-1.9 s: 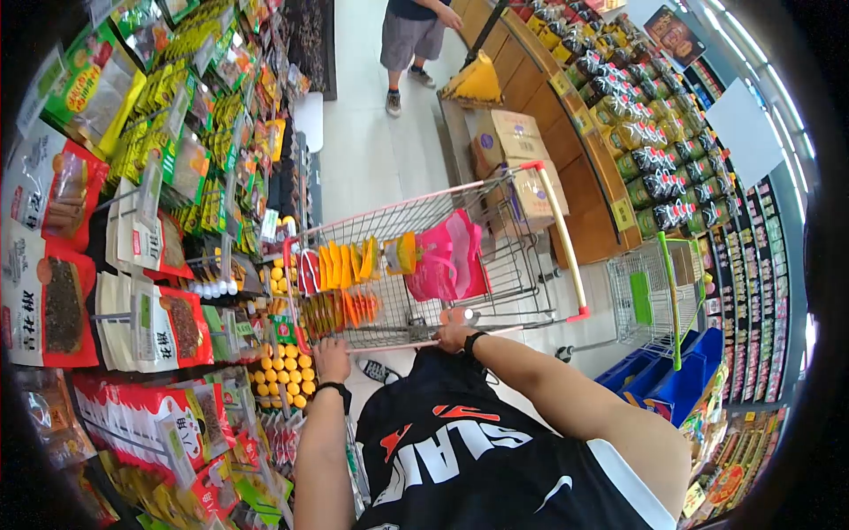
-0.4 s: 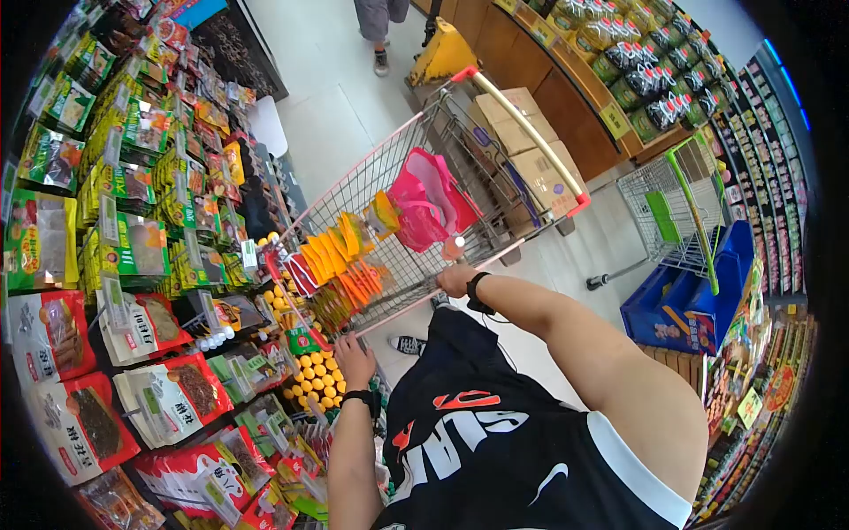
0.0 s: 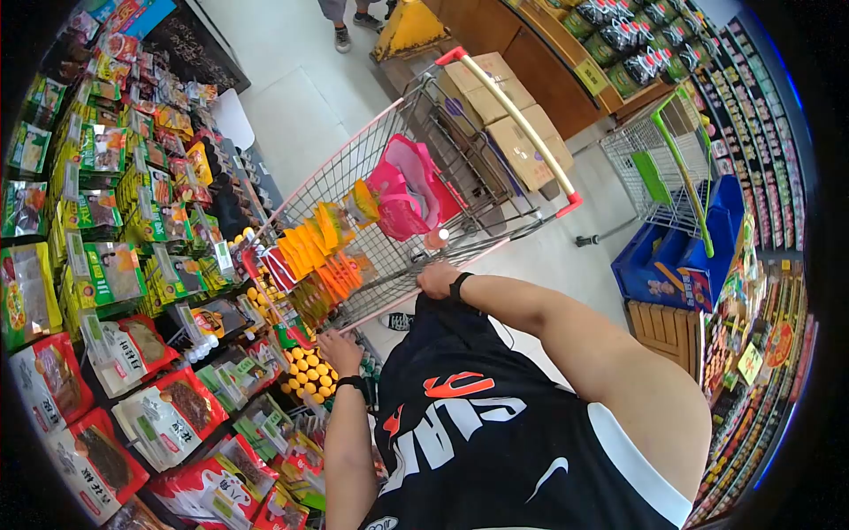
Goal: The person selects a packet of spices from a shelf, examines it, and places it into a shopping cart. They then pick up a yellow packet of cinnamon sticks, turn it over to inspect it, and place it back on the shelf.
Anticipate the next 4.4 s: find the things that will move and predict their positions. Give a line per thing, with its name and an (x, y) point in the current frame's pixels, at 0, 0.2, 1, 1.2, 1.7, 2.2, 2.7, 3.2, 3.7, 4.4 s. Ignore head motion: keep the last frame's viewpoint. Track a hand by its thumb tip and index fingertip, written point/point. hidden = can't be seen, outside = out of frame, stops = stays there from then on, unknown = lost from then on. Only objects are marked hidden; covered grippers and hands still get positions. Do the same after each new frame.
shopping cart with red trim: (395, 212) (397, 220) (404, 223) (405, 223) (411, 223) (411, 220) (412, 221) (417, 220) (415, 220) (407, 225)

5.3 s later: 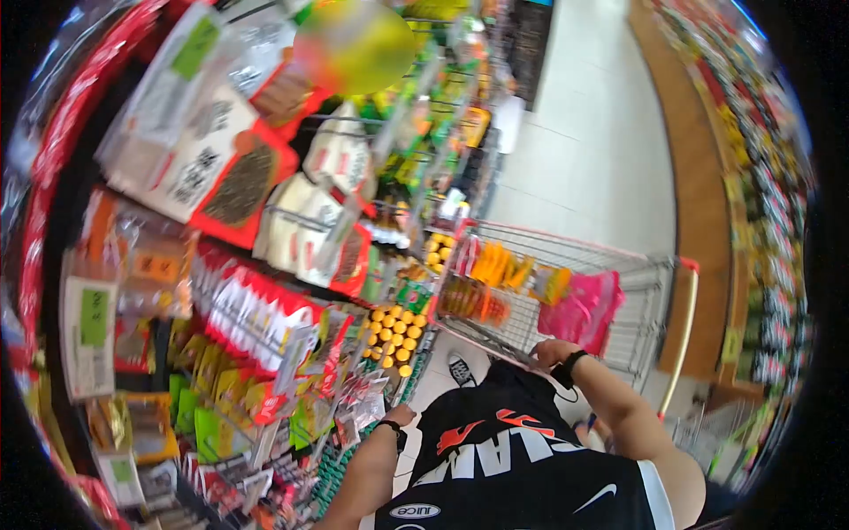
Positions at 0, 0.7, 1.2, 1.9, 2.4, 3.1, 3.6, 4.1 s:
orange cinnamon stick packet: (153, 265) (153, 265) (153, 265) (138, 268) (159, 281) (190, 296) (211, 306) (371, 393)
left hand: (417, 412)/(411, 415) (425, 403)/(423, 404) (415, 437)/(416, 438) (413, 436)/(415, 438) (416, 435)/(418, 431) (412, 422)/(414, 426) (414, 421)/(417, 422) (413, 416)/(413, 416)
right hand: (528, 368)/(533, 356) (371, 281)/(352, 279) (190, 281)/(183, 301) (178, 294)/(160, 303) (203, 338)/(175, 324) (251, 374)/(211, 348) (280, 390)/(235, 366) (414, 376)/(400, 390)

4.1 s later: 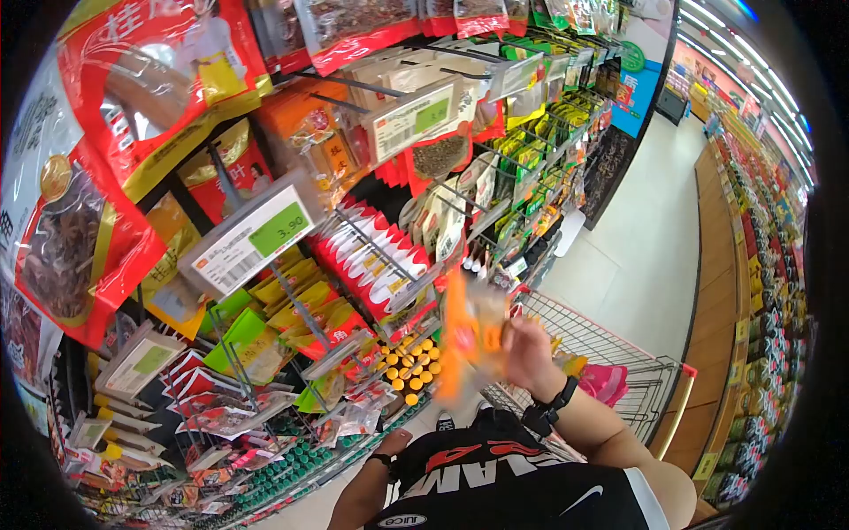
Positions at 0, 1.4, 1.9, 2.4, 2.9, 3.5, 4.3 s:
orange cinnamon stick packet: (471, 338) (542, 375) (552, 374) (556, 390) (551, 381) (532, 379) (526, 378)
left hand: (411, 435)/(409, 438) (536, 387)/(532, 371) (540, 395)/(535, 381) (542, 394)/(539, 380) (518, 395)/(515, 386) (499, 412)/(494, 408) (491, 410)/(486, 405)
right hand: (521, 323)/(506, 332) (547, 375)/(545, 379) (569, 361)/(566, 356) (566, 391)/(561, 392) (550, 387)/(555, 376) (529, 384)/(537, 375) (523, 379)/(530, 373)

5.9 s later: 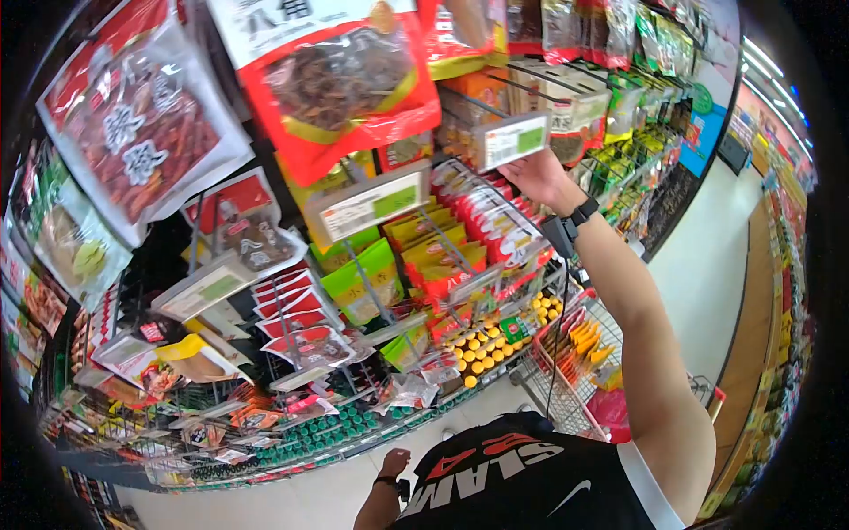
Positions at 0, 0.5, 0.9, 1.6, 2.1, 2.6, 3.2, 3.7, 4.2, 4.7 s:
orange cinnamon stick packet: (478, 119) (500, 127) (567, 157) (591, 308) (591, 353) (625, 376) (606, 371) (584, 363) stops
left hand: (409, 450)/(410, 450) (408, 468)/(408, 470) (412, 433)/(412, 435) (525, 393)/(525, 379) (598, 377)/(593, 365) (621, 402)/(619, 387) (603, 393)/(599, 384) (585, 386)/(582, 371) stops
right hand: (524, 139)/(504, 144) (533, 145)/(524, 150) (589, 182)/(582, 182) (607, 337)/(613, 334) (637, 382)/(632, 379) (626, 401)/(620, 396) (609, 388)/(604, 377) (595, 379)/(593, 373) (589, 384)/(588, 377) (589, 381)/(586, 372)

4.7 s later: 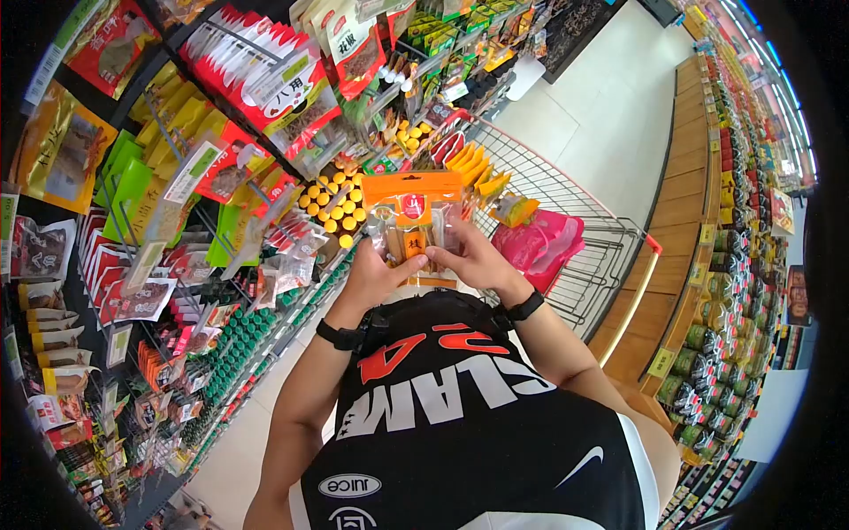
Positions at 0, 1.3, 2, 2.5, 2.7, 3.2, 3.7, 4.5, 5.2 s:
orange cinnamon stick packet: (415, 227) (432, 213) (364, 244) (344, 257) (358, 283) (491, 196) (492, 242) (467, 228) (462, 227)
left hand: (424, 260)/(416, 232) (402, 246)/(381, 216) (343, 273)/(349, 269) (323, 287)/(313, 282) (337, 296)/(332, 285) (364, 261)/(362, 250) (423, 237)/(421, 234) (448, 219)/(447, 213) (442, 232)/(439, 225)
right hand: (429, 251)/(427, 237) (434, 214)/(426, 212) (356, 248)/(356, 247) (342, 255)/(353, 220) (358, 291)/(365, 272) (502, 207)/(508, 203) (500, 238)/(498, 247) (470, 222)/(471, 227) (468, 221)/(468, 229)

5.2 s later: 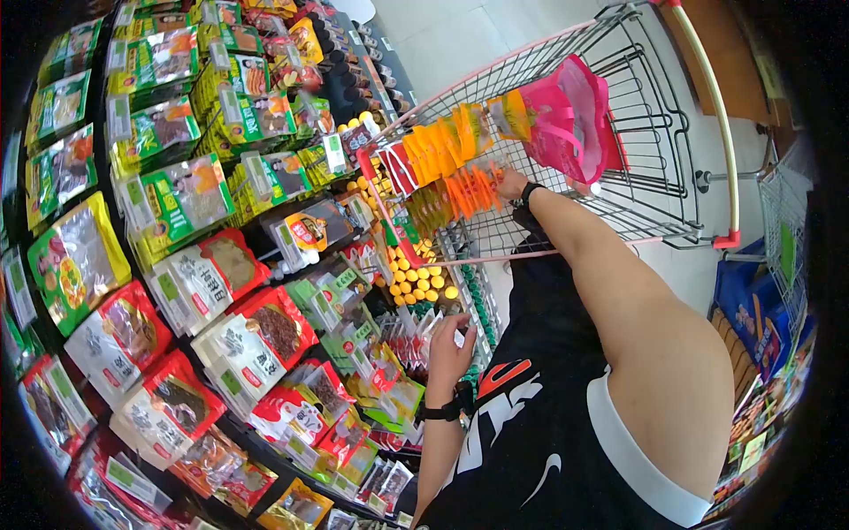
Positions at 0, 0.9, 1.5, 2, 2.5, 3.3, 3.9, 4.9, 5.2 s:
orange cinnamon stick packet: (497, 183) (482, 167) stops
orange cinnamon stick packet: (210, 460) (210, 460) (210, 460) (216, 466) (233, 511) (533, 439) (623, 354) (572, 377) (510, 373)
left hand: (473, 328)/(466, 319) (461, 387)/(458, 375) (456, 399)/(452, 389) (469, 408)/(469, 402) (469, 416)/(467, 407) (538, 446)/(507, 428) (624, 361)/(611, 344) (571, 388)/(563, 361) (508, 381)/(495, 368)
right hand: (494, 185)/(503, 185) (279, 390)/(281, 389) (220, 461)/(224, 461) (219, 462)/(220, 464) (241, 512)/(247, 509) (543, 405)/(556, 395) (637, 359)/(611, 342) (582, 376)/(574, 373) (547, 359)/(540, 349)

